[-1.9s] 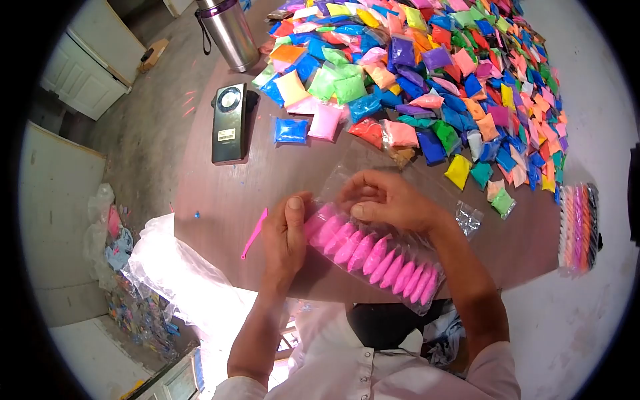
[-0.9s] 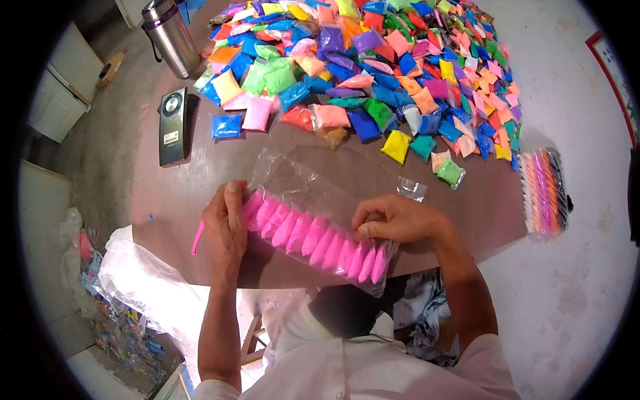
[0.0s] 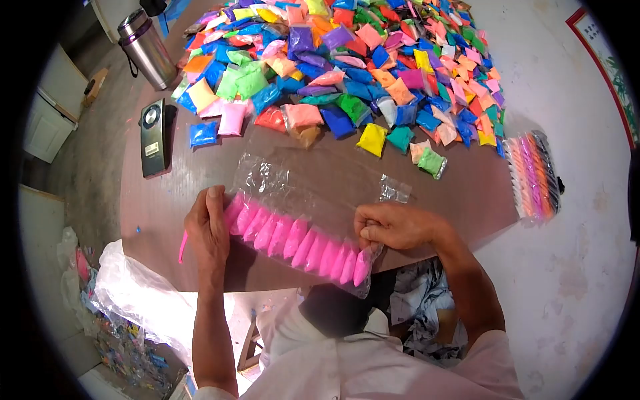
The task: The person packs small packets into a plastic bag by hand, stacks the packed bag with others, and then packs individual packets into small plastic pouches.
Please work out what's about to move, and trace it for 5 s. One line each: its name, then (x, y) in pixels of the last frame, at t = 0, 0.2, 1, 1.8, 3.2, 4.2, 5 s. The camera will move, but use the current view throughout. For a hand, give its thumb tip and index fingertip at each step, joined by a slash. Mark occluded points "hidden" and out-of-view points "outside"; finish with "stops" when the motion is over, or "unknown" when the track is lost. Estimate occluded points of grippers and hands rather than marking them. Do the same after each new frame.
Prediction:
clear plastic bag of bright pink packets: (298, 242) (299, 242) (300, 245) (298, 248) (306, 249) (312, 267) (328, 256)
left hand: (212, 188)/(221, 192) (213, 188)/(222, 192) (215, 188)/(223, 193) (216, 189)/(222, 191) (301, 268)/(289, 218) (296, 285)/(284, 238) (301, 261)/(290, 234)
right hand: (362, 233)/(363, 235) (364, 234)/(365, 235) (352, 233)/(349, 231) (313, 225)/(303, 215) (321, 275)/(326, 238) (330, 293)/(337, 249) (352, 272)/(359, 246)

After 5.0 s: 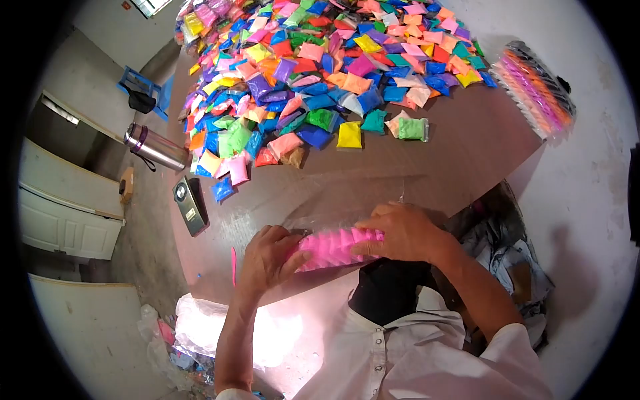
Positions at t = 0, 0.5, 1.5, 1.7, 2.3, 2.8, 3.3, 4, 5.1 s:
clear plastic bag of bright pink packets: (335, 247) (333, 229) (329, 220) (331, 220) (333, 223) (334, 231) (441, 161) (545, 48) (552, 69)
left hand: (310, 256)/(299, 238) (308, 223)/(292, 226) (282, 202)/(278, 201) (281, 208)/(280, 206) (306, 262)/(283, 227) (301, 263)/(281, 233) (308, 237)/(285, 209) (350, 231)/(332, 210) (352, 231)/(341, 218)
right hand: (359, 255)/(364, 230) (352, 220)/(359, 203) (339, 202)/(335, 171) (341, 202)/(335, 176) (339, 209)/(336, 201) (352, 250)/(339, 210) (455, 187)/(466, 144) (556, 64)/(564, 61) (570, 117)/(573, 114)

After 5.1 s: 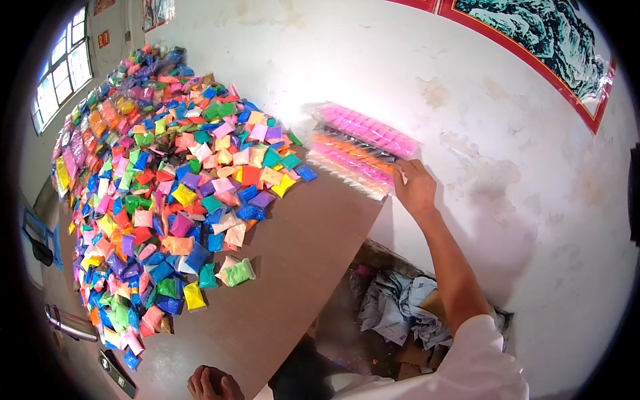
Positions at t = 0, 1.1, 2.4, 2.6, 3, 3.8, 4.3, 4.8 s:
right hand: (396, 172)/(398, 165) (276, 295)/(275, 287) stops

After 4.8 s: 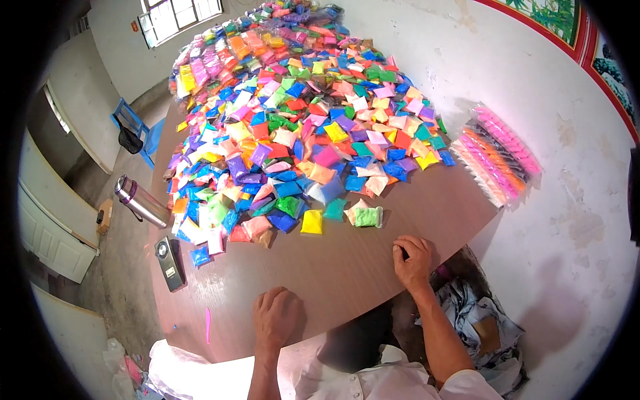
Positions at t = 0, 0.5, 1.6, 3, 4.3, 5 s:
small light pink packet: (215, 241) (215, 241) (215, 241) (222, 242) (300, 288) (304, 290)
left hand: (295, 303)/(288, 294) (293, 303)/(287, 295) (290, 305)/(285, 297) (224, 249)/(218, 247) (295, 294)/(296, 286) (298, 297)/(299, 295)
right hand: (397, 248)/(397, 244) (396, 248)/(397, 244) (398, 248)/(399, 244) (398, 247)/(399, 243) (304, 291)/(304, 283) (306, 291)/(304, 285)

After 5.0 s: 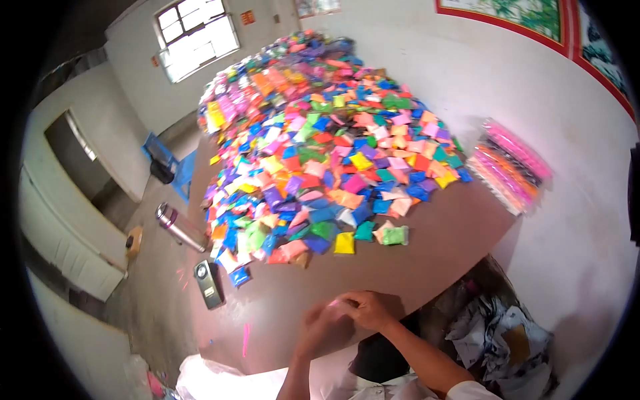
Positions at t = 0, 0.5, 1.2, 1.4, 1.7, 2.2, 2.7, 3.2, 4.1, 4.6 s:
small light pink packet: (338, 304) (343, 318) (343, 311) (339, 315) (334, 314) (331, 312) (340, 304) (343, 303) (337, 310) (340, 315)
left hand: (332, 311)/(334, 309) (336, 306)/(338, 308) (332, 306)/(337, 306) (328, 309)/(331, 306) (317, 305)/(320, 308) (331, 312)/(334, 308) (336, 315)/(335, 308) (335, 313)/(337, 307) (331, 311)/(332, 310) (330, 311)/(331, 309)

